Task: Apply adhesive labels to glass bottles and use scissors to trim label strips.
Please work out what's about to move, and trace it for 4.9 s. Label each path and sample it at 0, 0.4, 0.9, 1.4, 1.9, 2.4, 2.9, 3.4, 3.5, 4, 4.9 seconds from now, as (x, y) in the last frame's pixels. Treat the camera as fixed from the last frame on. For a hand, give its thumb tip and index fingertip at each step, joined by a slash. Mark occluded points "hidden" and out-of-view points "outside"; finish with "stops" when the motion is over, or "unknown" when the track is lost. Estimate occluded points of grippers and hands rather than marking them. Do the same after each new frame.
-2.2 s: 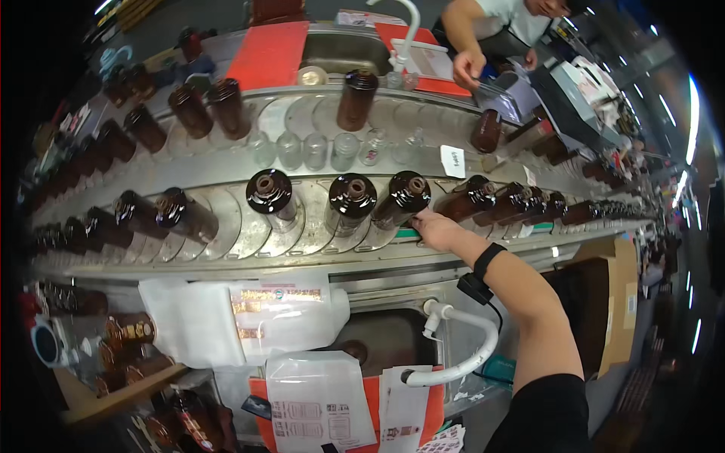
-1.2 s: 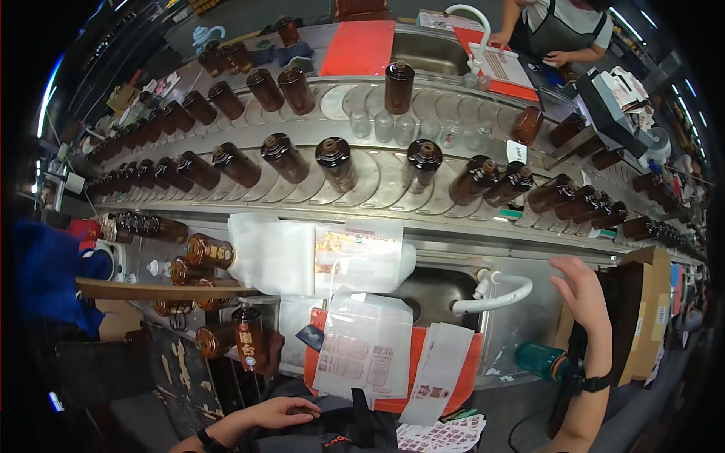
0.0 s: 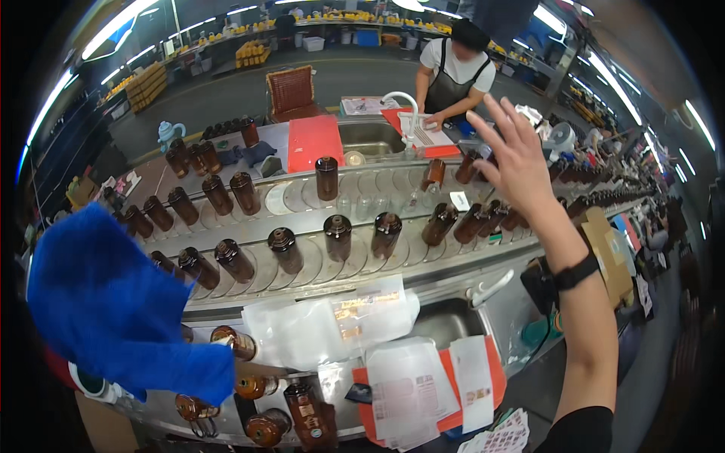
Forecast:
small translucent gold and red label: hidden hidden hidden hidden hidden hidden hidden hidden hidden (471, 139) (366, 376)
right hand: (492, 154)/(486, 111) (472, 181)/(486, 142) (456, 208)/(469, 172) (463, 202)/(474, 177) (463, 192)/(474, 180) (462, 160)/(469, 162) (466, 145)/(465, 151) (470, 131)/(468, 134) (473, 131)/(470, 134) (470, 137)/(472, 136) (382, 373)/(367, 332)

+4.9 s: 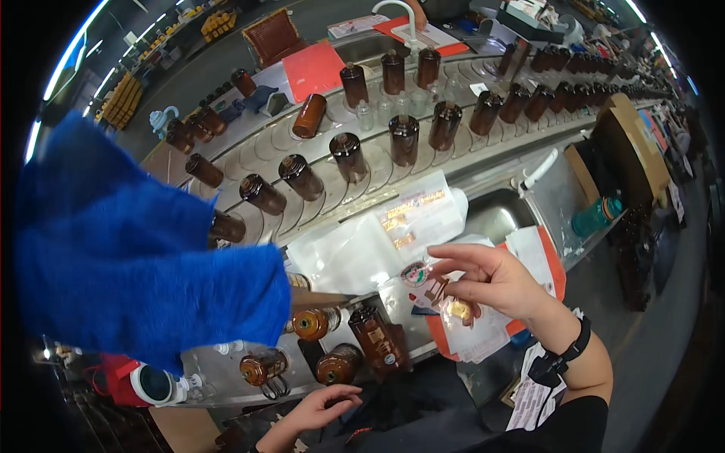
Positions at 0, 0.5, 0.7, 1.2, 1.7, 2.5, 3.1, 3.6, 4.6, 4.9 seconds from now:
small translucent gold and red label: (439, 294) hidden hidden hidden (427, 389) (410, 399) (401, 403) (402, 403) (409, 397) (404, 397)
stack of red-printed label sheets: (536, 391) (536, 391) (536, 391) (536, 391) (536, 391) (536, 391) (526, 403) (522, 426) (521, 405) (522, 394)
left hand: (349, 404)/(359, 391) (342, 418)/(360, 395) (352, 424)/(353, 400) (402, 395)/(404, 388) (425, 389)/(424, 391) (406, 402)/(405, 400) (395, 407)/(395, 405) (401, 405)/(401, 403) stops
right hand: (455, 288)/(432, 245) (391, 390)/(346, 381) (365, 396)/(332, 385) (431, 408)/(426, 395) (470, 420)/(465, 423) (523, 409)/(521, 406) (530, 396)/(533, 392) (513, 391)/(517, 383) (529, 402)/(534, 396) (530, 395)/(531, 394)

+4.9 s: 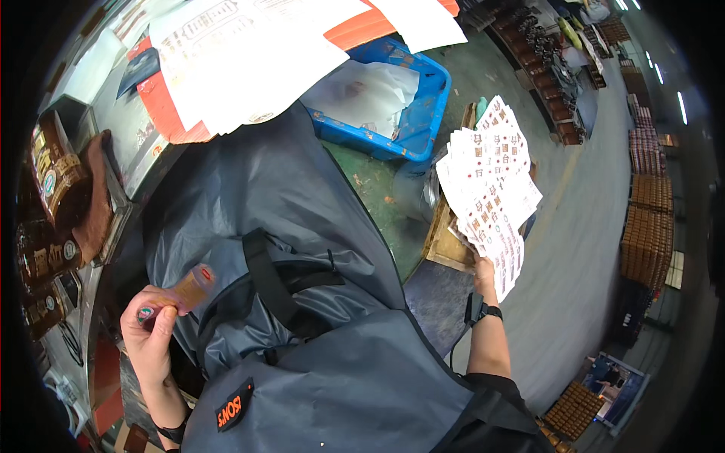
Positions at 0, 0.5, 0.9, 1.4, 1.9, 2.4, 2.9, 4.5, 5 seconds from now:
small translucent gold and red label: (183, 293) (190, 292) (193, 292) (189, 294) (189, 299) (206, 293) (202, 288) (181, 296) (121, 321)
stack of red-printed label sheets: (491, 190) (496, 186) (496, 189) (503, 186) (487, 174) (498, 170) (489, 156) (505, 174) (491, 185)
left hand: (173, 308)/(174, 306) (181, 306)/(181, 304) (180, 306)/(181, 305) (181, 309)/(180, 308) (186, 307)/(188, 305) (206, 303)/(208, 295) (205, 300)/(208, 289) (177, 307)/(177, 305) (127, 317)/(129, 316)
right hand: (474, 252)/(473, 250) (496, 246)/(494, 241) (495, 255)/(493, 250) (501, 242)/(499, 237) (499, 240)/(504, 229) (439, 180)/(442, 168) (411, 127)/(410, 115) (503, 233)/(504, 220) (475, 233)/(477, 221)

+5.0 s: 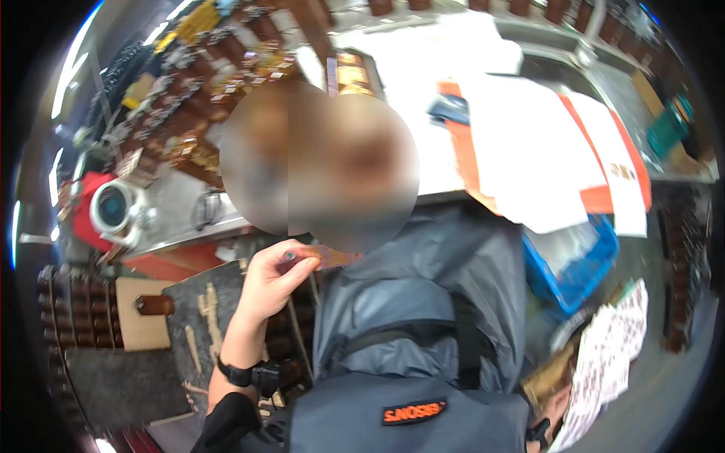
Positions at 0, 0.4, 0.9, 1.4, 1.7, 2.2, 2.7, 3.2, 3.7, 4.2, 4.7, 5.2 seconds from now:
small translucent gold and red label: (321, 258) (222, 205) (244, 193) stops
white sheet of gold strips: hidden hidden hidden (562, 409) (577, 346) (343, 296) (191, 300) (188, 300) (155, 252) (306, 5) (291, 38) (292, 33)
black scissors: (207, 208) (207, 208) (207, 208) (207, 208) (207, 208) (207, 208) (211, 207) (227, 197) (312, 229) (500, 323) (455, 311) (440, 288)
stack of red-printed label sheets: (606, 357) (617, 347) (606, 375) (627, 364) stops
left hand: (317, 258)/(318, 259) (223, 209)/(226, 210) (236, 191)/(228, 178) (249, 227)/(249, 201) (425, 373)/(480, 324) (315, 301)/(316, 285) (193, 319)/(189, 307) (186, 320)/(187, 307) (154, 274)/(150, 261) (252, 41)/(270, 33) (243, 63)/(262, 51) (250, 59)/(266, 49)
right hand: (567, 394)/(574, 385) (557, 328)/(556, 318) (536, 350)/(534, 344) (566, 427)/(561, 423) (566, 444)/(564, 441) (504, 253)/(483, 253) (224, 214)/(220, 205) (229, 201)/(226, 191) (342, 257)/(329, 216) (533, 350)/(465, 294) (460, 340)/(429, 268) (437, 324)/(416, 241)

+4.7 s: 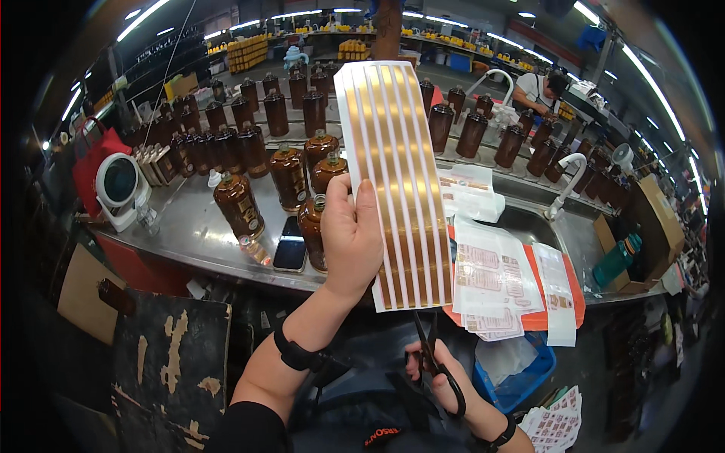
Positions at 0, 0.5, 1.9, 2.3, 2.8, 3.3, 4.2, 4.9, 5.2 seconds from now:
white sheet of gold strips: (397, 187) (400, 186) (409, 192) (407, 193) (412, 204) (414, 204) (426, 213) (441, 230) (443, 231)
black scissors: (434, 365) (432, 347) (424, 342) (423, 340) (429, 344) (432, 339) (435, 333) (449, 331) (451, 332)
left hand: (367, 185)/(372, 179) (374, 187)/(377, 181) (387, 199)/(384, 192) (385, 200)/(383, 194) (388, 211)/(390, 209) (391, 215)/(390, 214) (405, 229)/(404, 237) (422, 247)/(415, 259) (426, 249)/(418, 263)
right hand: (438, 378)/(410, 345) (431, 364)/(408, 326) (423, 351)/(403, 330) (424, 350)/(405, 336) (440, 350)/(406, 349) (440, 341)/(409, 348) (443, 342)/(416, 331) (461, 339)/(425, 319) (459, 343)/(429, 323)

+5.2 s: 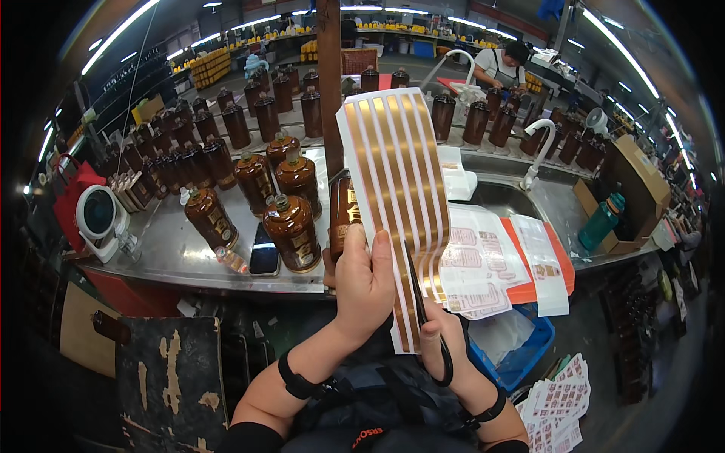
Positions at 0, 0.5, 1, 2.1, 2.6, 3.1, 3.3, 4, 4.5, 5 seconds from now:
white sheet of gold strips: (400, 213) (409, 211) (422, 216) (432, 239) (437, 242) (443, 250) (443, 249) (449, 260) (448, 262) (510, 200)
black scissors: (423, 316) (426, 308) (436, 300) (448, 312) (449, 312) (455, 312) (454, 308) (464, 296) (465, 282) (532, 180)
left hand: (384, 234)/(379, 249) (391, 238)/(383, 255) (403, 242)/(393, 263) (419, 233)/(428, 231) (424, 237)/(430, 239) (430, 250)/(437, 258) (429, 251)/(436, 261) (440, 259)/(447, 274) (447, 254)/(451, 273) (512, 171)/(515, 186)
right hand: (430, 326)/(402, 309) (435, 314)/(404, 299) (451, 310)/(415, 289) (468, 317)/(422, 305) (464, 320)/(424, 294) (471, 312)/(421, 306) (470, 314)/(426, 305) (480, 306)/(444, 283) (482, 286)/(447, 276) (550, 162)/(502, 175)

